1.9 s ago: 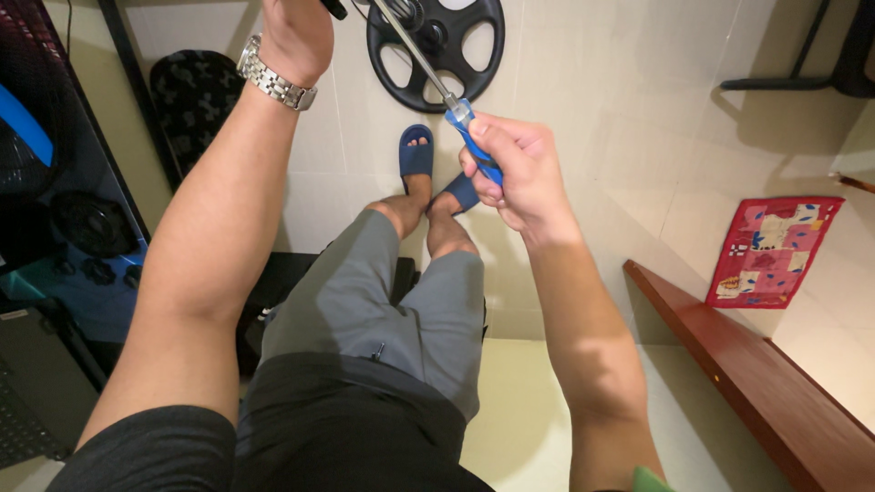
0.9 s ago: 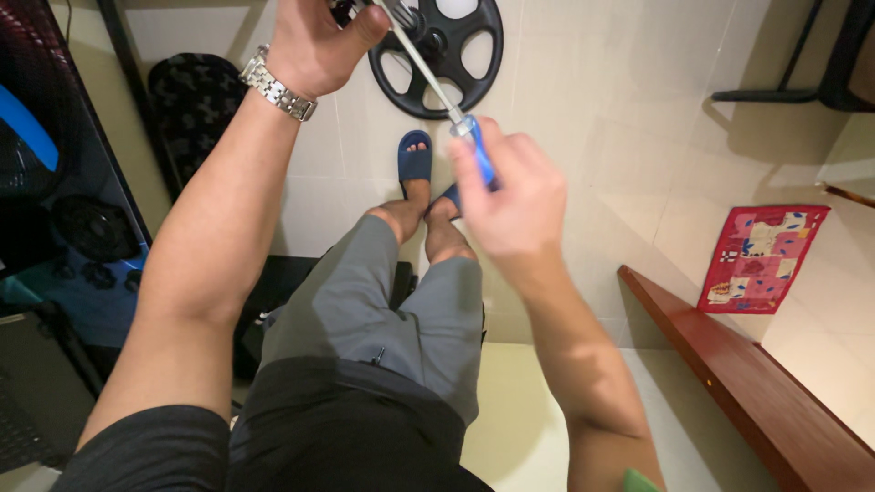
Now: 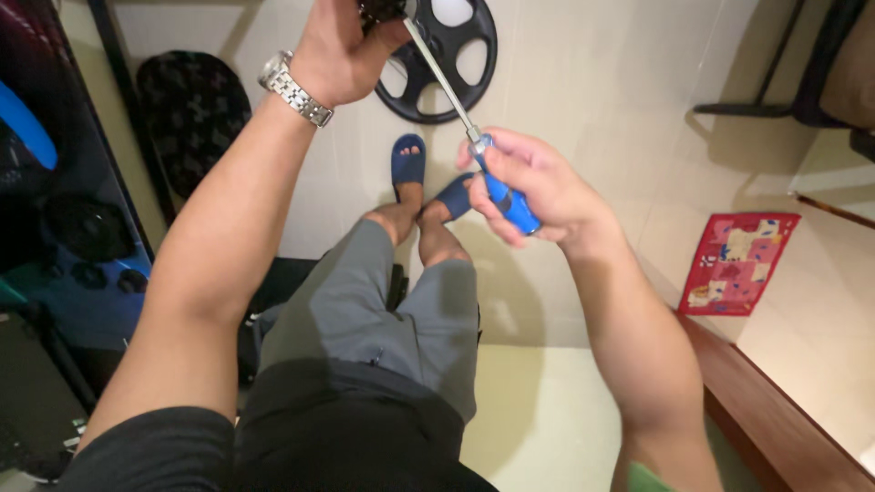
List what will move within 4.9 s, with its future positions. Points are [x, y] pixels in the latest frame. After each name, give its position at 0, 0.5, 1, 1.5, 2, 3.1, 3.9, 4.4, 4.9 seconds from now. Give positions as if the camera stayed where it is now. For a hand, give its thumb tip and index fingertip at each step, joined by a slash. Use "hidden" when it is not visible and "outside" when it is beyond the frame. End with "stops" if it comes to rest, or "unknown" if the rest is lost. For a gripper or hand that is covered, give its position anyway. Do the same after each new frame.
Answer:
blue-handled screwdriver: [479, 141] [473, 131] [473, 131] [493, 110] [496, 112] [478, 128] [472, 132] [473, 132] [478, 123]
silver fan motor on pedestal stand: [383, 8] outside outside outside outside outside outside outside outside
left hand: [400, 30]/[386, 7] [396, 29]/outside [393, 32]/[387, 6] [399, 27]/outside [412, 40]/[403, 1] [366, 10]/outside [351, 21]/outside [387, 23]/outside [377, 20]/outside
right hand: [488, 151]/[469, 167] [462, 154]/[464, 177] [457, 161]/[481, 180] [517, 131]/[527, 134] [483, 121]/[525, 130] [469, 144]/[506, 120] [462, 151]/[491, 137] [468, 162]/[464, 156] [487, 156]/[501, 109]

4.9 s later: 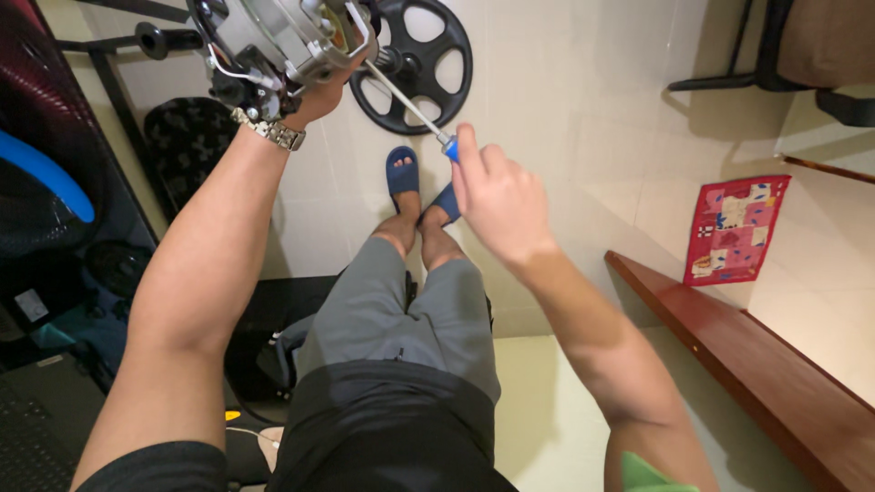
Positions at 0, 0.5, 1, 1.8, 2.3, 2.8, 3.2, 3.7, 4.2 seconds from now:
silver fan motor on pedestal stand: [288, 41] [292, 39] [290, 35] [288, 28] [290, 39] [277, 36] [266, 38] [263, 39] [258, 45]
left hand: [353, 57]/[365, 34] [345, 59]/[370, 38] [349, 64]/[369, 33] [348, 61]/[367, 32] [365, 59]/[364, 35] [322, 62]/[368, 38] [330, 53]/[358, 35] [351, 46]/[365, 18] [346, 43]/[358, 24]
right hand: [458, 166]/[463, 125] [448, 178]/[450, 155] [457, 181]/[466, 151] [462, 165]/[477, 145] [457, 171]/[463, 149] [459, 166]/[470, 147] [447, 185]/[456, 164] [459, 186]/[463, 147] [461, 185]/[470, 157]

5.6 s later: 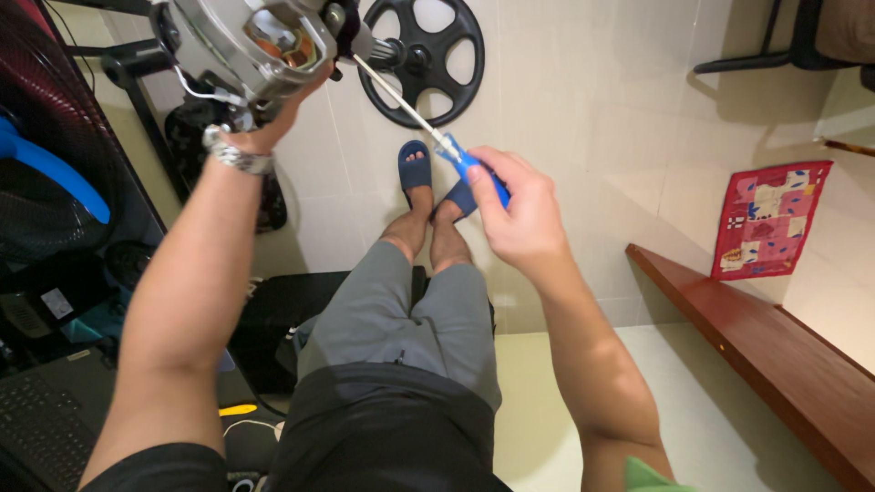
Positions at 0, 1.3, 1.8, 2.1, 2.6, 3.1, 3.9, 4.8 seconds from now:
blue-handled screwdriver: [444, 144] [446, 134] [451, 137] [464, 139] [509, 185] hidden hidden [483, 112]
silver fan motor on pedestal stand: [250, 45] [235, 21] stops
small metal nut: hidden [373, 174] [364, 194] [319, 113] outside [225, 0] [185, 11] hidden
left hand: [316, 62]/[303, 42] [374, 192]/[361, 140] [380, 205]/[353, 181] [200, 175]/[169, 172] [269, 15]/outside [301, 16]/outside [178, 24]/[197, 14] [164, 365]/[159, 368]
right hand: [473, 173]/[470, 155] [457, 174]/[465, 141] [458, 176]/[465, 142] [467, 178]/[473, 140] [492, 192]/[497, 164] [485, 157]/[504, 126] [495, 188]/[509, 154] [492, 148]/[491, 108]

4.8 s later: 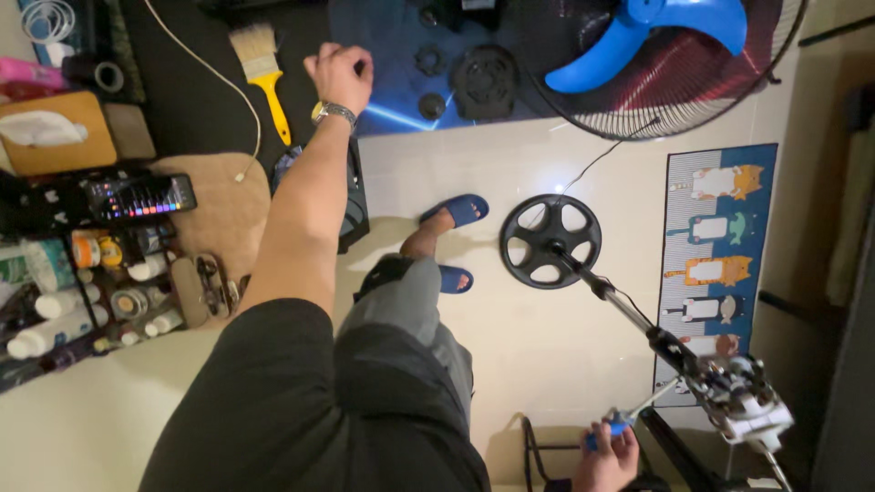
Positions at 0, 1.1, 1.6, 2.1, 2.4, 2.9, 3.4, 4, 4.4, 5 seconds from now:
blue-handled screwdriver: [622, 420] [636, 428] [634, 428] [633, 426] [631, 419] [623, 414] [642, 433] [621, 415] [637, 429] [637, 429]
silver fan motor on pedestal stand: [745, 406] [745, 406] [745, 406] [745, 406] [745, 406] [716, 375] [724, 387] [718, 384] [716, 383] [716, 374]
left hand: [368, 63]/[368, 61] [361, 61]/[360, 56] [348, 58]/[353, 51] unknown
right hand: [603, 426]/[621, 420] [619, 427]/[639, 421] [616, 428]/[635, 422] [618, 426]/[636, 422] [609, 425]/[624, 422] [603, 424]/[607, 417] [629, 443]/[628, 438] [616, 424]/[610, 416] [626, 432]/[625, 430] [633, 436]/[624, 430]

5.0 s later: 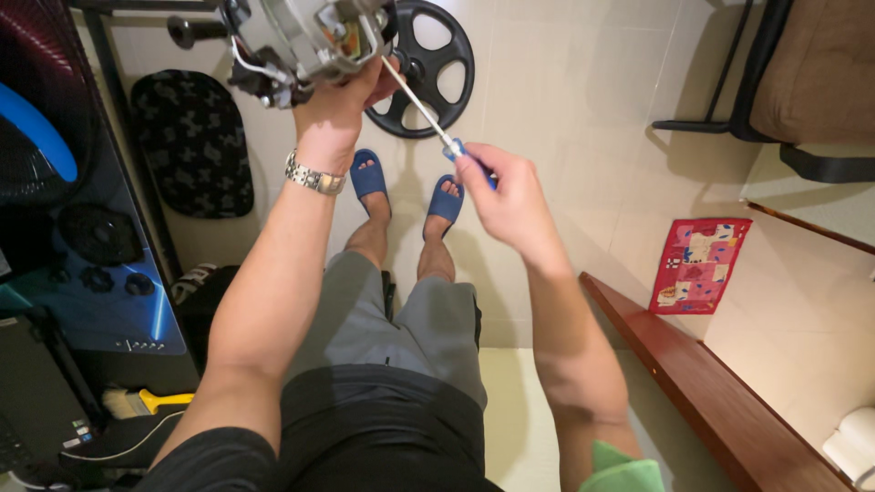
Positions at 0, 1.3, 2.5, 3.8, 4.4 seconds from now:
blue-handled screwdriver: [453, 146] [456, 150] [426, 59] [424, 119] [413, 88]
left hand: [374, 61]/[384, 56] [373, 63]/[380, 56] [368, 81]/[361, 59] [350, 118]/[346, 86] [344, 113]/[338, 84]
right hand: [458, 158]/[458, 163] [458, 173]/[468, 153] [381, 64]/[395, 49] [428, 127]/[416, 124] [381, 74]/[389, 60]

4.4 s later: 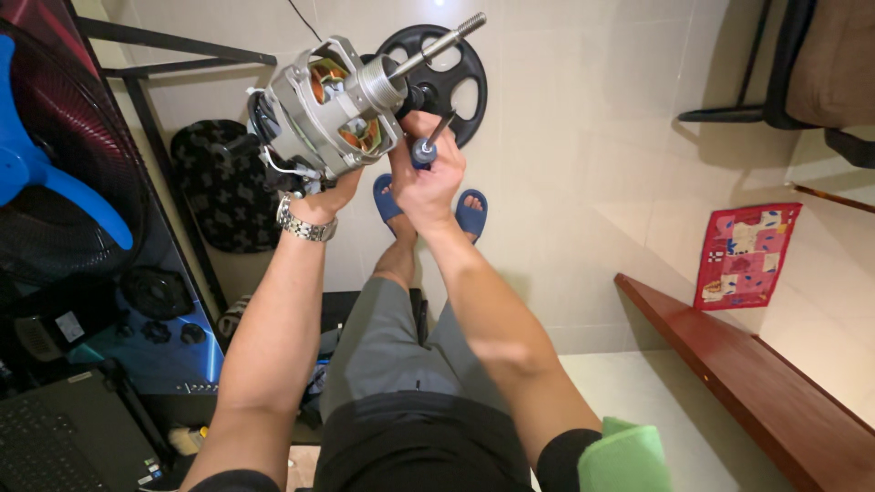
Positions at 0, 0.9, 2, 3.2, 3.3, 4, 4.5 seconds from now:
blue-handled screwdriver: [428, 145] [461, 210] [468, 200] [468, 202] [476, 204] [431, 160] [427, 153]
silver fan motor on pedestal stand: [325, 111] [324, 109] [319, 107] [323, 109] [322, 103] [335, 105] [342, 102]
right hand: [395, 135]/[402, 123] [473, 216]/[452, 226] [481, 205]/[463, 222] [473, 219]/[476, 200] [477, 220]/[491, 204] [400, 126]/[407, 115] [406, 132]/[410, 112]

